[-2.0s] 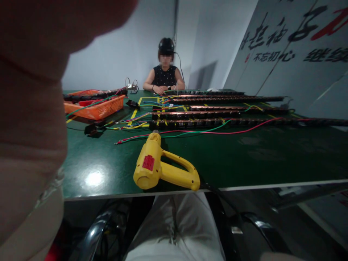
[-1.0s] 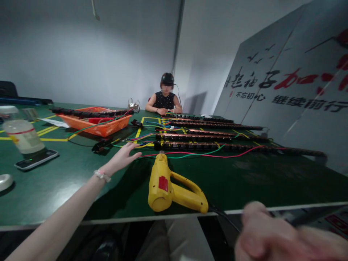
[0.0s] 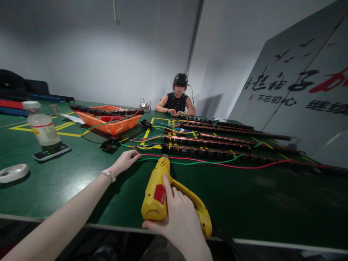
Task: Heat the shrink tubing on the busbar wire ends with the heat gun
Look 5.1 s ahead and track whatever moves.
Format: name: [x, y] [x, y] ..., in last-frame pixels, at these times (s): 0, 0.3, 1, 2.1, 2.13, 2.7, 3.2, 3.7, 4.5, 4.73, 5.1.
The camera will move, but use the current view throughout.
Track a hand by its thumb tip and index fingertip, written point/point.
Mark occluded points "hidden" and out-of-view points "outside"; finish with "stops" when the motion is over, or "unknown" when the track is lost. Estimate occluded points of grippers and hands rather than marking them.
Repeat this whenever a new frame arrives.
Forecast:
yellow heat gun: [163, 193] [142, 194] [152, 194] [144, 189] [144, 189] [152, 192] [179, 189] [167, 191] [135, 194] [136, 194] [143, 195]
left hand: [142, 155]/[139, 159] [140, 152]/[138, 160] [139, 152]/[134, 160] [139, 150]/[132, 159] [139, 151]/[132, 159] [139, 151]/[132, 159] [139, 151]/[131, 159] [139, 150]/[133, 160] stops
right hand: [146, 227]/[165, 176] [119, 246]/[144, 179] [134, 238]/[152, 178] [125, 225]/[149, 174] [124, 224]/[148, 174] [133, 233]/[154, 177] [166, 216]/[182, 175] [148, 215]/[171, 176] [112, 238]/[142, 179] [110, 240]/[141, 178] [121, 245]/[147, 180]

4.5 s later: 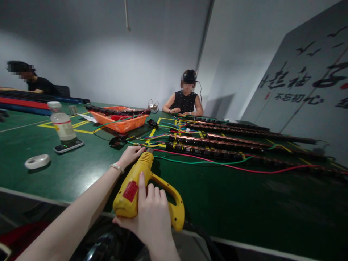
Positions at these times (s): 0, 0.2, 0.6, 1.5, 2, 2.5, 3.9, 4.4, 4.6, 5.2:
yellow heat gun: [137, 187] [138, 187] [144, 188] [177, 189] [143, 185] [144, 188] [170, 192] [155, 187] [141, 187] [129, 188]
long red wire: [226, 165] [226, 166] [226, 166] [227, 166] [228, 166] [227, 166] [218, 165] stops
bunch of short yellow, blue and green wires: [154, 145] [154, 145] [154, 145] [154, 145] [154, 145] [154, 145] [151, 151] [148, 151] [154, 151] [151, 152]
left hand: [145, 149]/[139, 156] [145, 149]/[138, 156] [146, 150]/[138, 157] [143, 148]/[140, 155] [143, 148]/[141, 152] [143, 148]/[141, 151] [142, 152]/[142, 152] [140, 151]/[141, 152] [139, 149]/[140, 153] [139, 144]/[137, 152]
right hand: [114, 225]/[143, 173] [112, 226]/[143, 172] [121, 232]/[148, 174] [159, 211]/[183, 175] [120, 215]/[148, 171] [121, 232]/[148, 174] [152, 232]/[174, 178] [133, 221]/[159, 173] [116, 227]/[146, 173] [103, 232]/[133, 174]

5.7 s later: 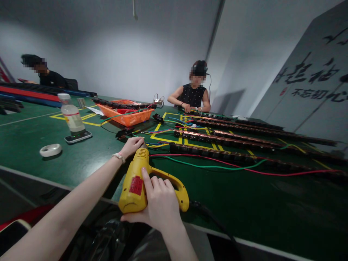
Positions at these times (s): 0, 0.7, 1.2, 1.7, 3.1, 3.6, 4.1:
yellow heat gun: [141, 181] [171, 178] [172, 179] [164, 182] [155, 183] [171, 181] [163, 181]
right hand: [118, 222]/[145, 168] [156, 206]/[176, 167] [179, 200]/[191, 179] [173, 200]/[183, 191] [164, 202]/[176, 190] [181, 200]/[193, 191] [171, 199]/[184, 191]

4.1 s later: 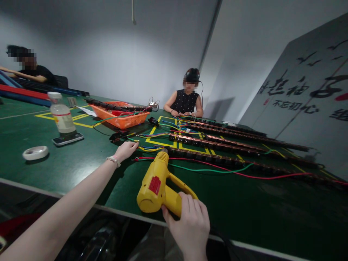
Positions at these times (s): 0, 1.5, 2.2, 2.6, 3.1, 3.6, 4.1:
yellow heat gun: [159, 185] [162, 184] [149, 186] [130, 184] [128, 181] [139, 184] [168, 182]
right hand: [166, 204]/[179, 194] [170, 203]/[183, 194] [156, 206]/[171, 195] [137, 206]/[151, 191] [100, 215]/[134, 163] [119, 224]/[143, 168] [152, 209]/[170, 168]

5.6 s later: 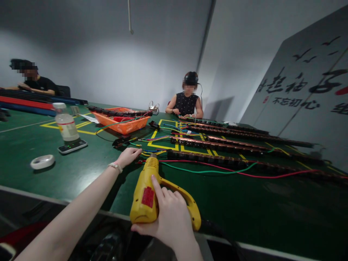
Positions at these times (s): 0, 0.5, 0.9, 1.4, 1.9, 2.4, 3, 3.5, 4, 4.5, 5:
yellow heat gun: [152, 192] [170, 187] [166, 186] [151, 185] [135, 182] [142, 183] [158, 185] [145, 184] [136, 184] [160, 186] [160, 186]
left hand: [142, 150]/[136, 158] [143, 152]/[142, 153] [144, 150]/[144, 151] [143, 147]/[142, 149] [143, 146]/[141, 149] [142, 147]/[141, 148] [143, 148]/[142, 150] stops
right hand: [131, 233]/[154, 176] [156, 211]/[174, 172] [149, 210]/[170, 171] [129, 213]/[155, 172] [109, 216]/[139, 169] [128, 212]/[146, 168] [147, 208]/[160, 171] [128, 210]/[148, 171] [113, 222]/[141, 171] [147, 210]/[163, 172] [143, 214]/[163, 173]

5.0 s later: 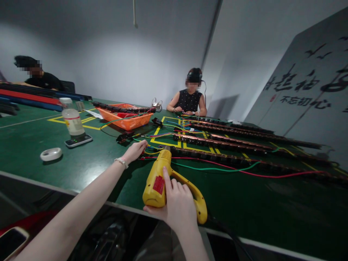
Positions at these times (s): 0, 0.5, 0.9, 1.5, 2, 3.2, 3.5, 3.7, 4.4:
yellow heat gun: [163, 181] [147, 182] [140, 181] [161, 180] [164, 180] [153, 180] [163, 180] [162, 180] [146, 177]
right hand: [146, 206]/[166, 168] [128, 215]/[151, 168] [118, 220]/[144, 168] [147, 206]/[163, 166] [147, 206]/[168, 168] [138, 206]/[157, 168] [149, 206]/[167, 167] [146, 205]/[165, 166] [128, 202]/[150, 165]

